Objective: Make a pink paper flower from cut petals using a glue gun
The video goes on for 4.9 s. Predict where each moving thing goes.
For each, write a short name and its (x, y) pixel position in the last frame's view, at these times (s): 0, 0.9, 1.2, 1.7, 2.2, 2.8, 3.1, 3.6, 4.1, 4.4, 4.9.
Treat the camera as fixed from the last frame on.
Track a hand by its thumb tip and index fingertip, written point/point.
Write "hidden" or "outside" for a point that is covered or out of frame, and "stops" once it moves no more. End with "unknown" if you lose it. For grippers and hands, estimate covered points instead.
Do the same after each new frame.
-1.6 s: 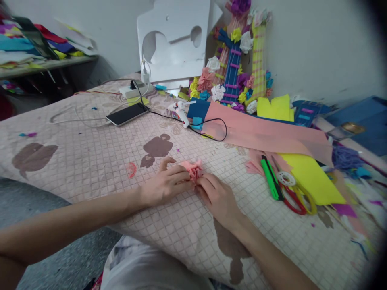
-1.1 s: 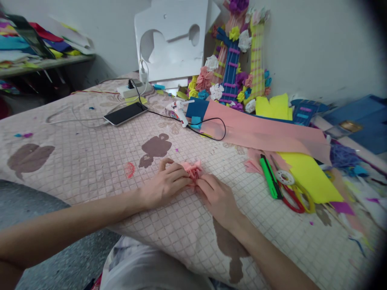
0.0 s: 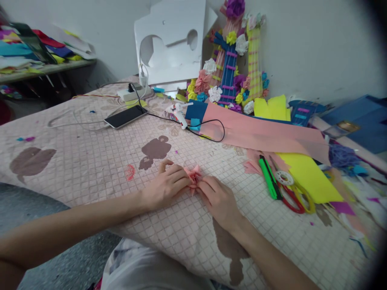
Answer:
pink paper flower: (193, 178) (195, 178) (194, 179) (194, 179) (195, 180) (194, 185) stops
wooden skewer: hidden (200, 187) (199, 187) (201, 186) (208, 187) hidden hidden hidden (205, 194) (211, 194) (252, 180)
right hand: (199, 188)/(197, 189) (195, 193)/(200, 199) (195, 194)/(197, 199) (195, 193)/(197, 199) (192, 200)/(194, 202) (199, 192)/(196, 192) (198, 193)/(195, 191) (199, 192)/(196, 193) (205, 196)/(204, 188) (217, 196)/(215, 198) (254, 189)/(248, 181)

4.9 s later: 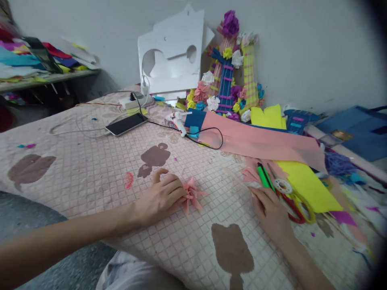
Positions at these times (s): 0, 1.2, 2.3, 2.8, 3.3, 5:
pink paper flower: (191, 194) (166, 170) (166, 171) (166, 170) (164, 168) (169, 168)
wooden skewer: (250, 188) hidden (231, 172) stops
white hot glue gun: hidden (177, 105) (193, 169) (192, 169) (199, 170) (214, 163)
left hand: (186, 195)/(185, 197) (157, 171)/(162, 177) (158, 175)/(159, 182) (159, 175)/(158, 183) (159, 171)/(163, 176) (170, 173)/(172, 159)
right hand: (253, 197)/(247, 189) (183, 114)/(185, 124) (197, 178)/(191, 175) (193, 176)/(196, 179) (197, 180)/(200, 181) (213, 176)/(215, 181)

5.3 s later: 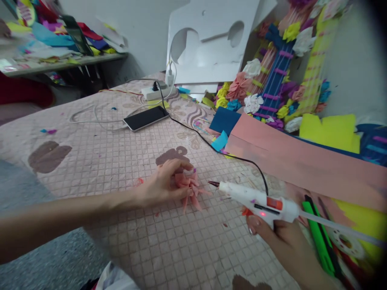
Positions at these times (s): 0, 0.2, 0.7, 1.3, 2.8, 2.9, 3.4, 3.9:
white hot glue gun: (259, 203) (259, 202) (257, 209) (257, 210) (249, 219) (248, 219) (249, 221) (240, 223)
right hand: (250, 214)/(251, 226) (251, 214)/(254, 228) (249, 219)/(251, 227) (248, 222)/(252, 228) (247, 223)/(245, 217) (247, 223)/(245, 216) (251, 222)/(246, 216) (253, 228)/(243, 212)

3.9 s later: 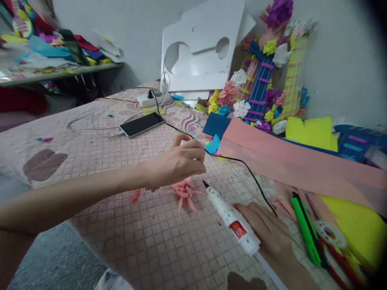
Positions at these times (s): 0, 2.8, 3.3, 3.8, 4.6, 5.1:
white hot glue gun: (232, 219) hidden hidden (242, 203) (223, 181) (221, 185)
small yellow paper scrap: hidden hidden hidden (184, 112) (211, 139) (223, 147)
left hand: (204, 169)/(201, 174) (188, 108)/(187, 105) (191, 107)/(190, 104) (187, 111)/(181, 112) (212, 143)/(213, 139) (221, 149)/(226, 152)

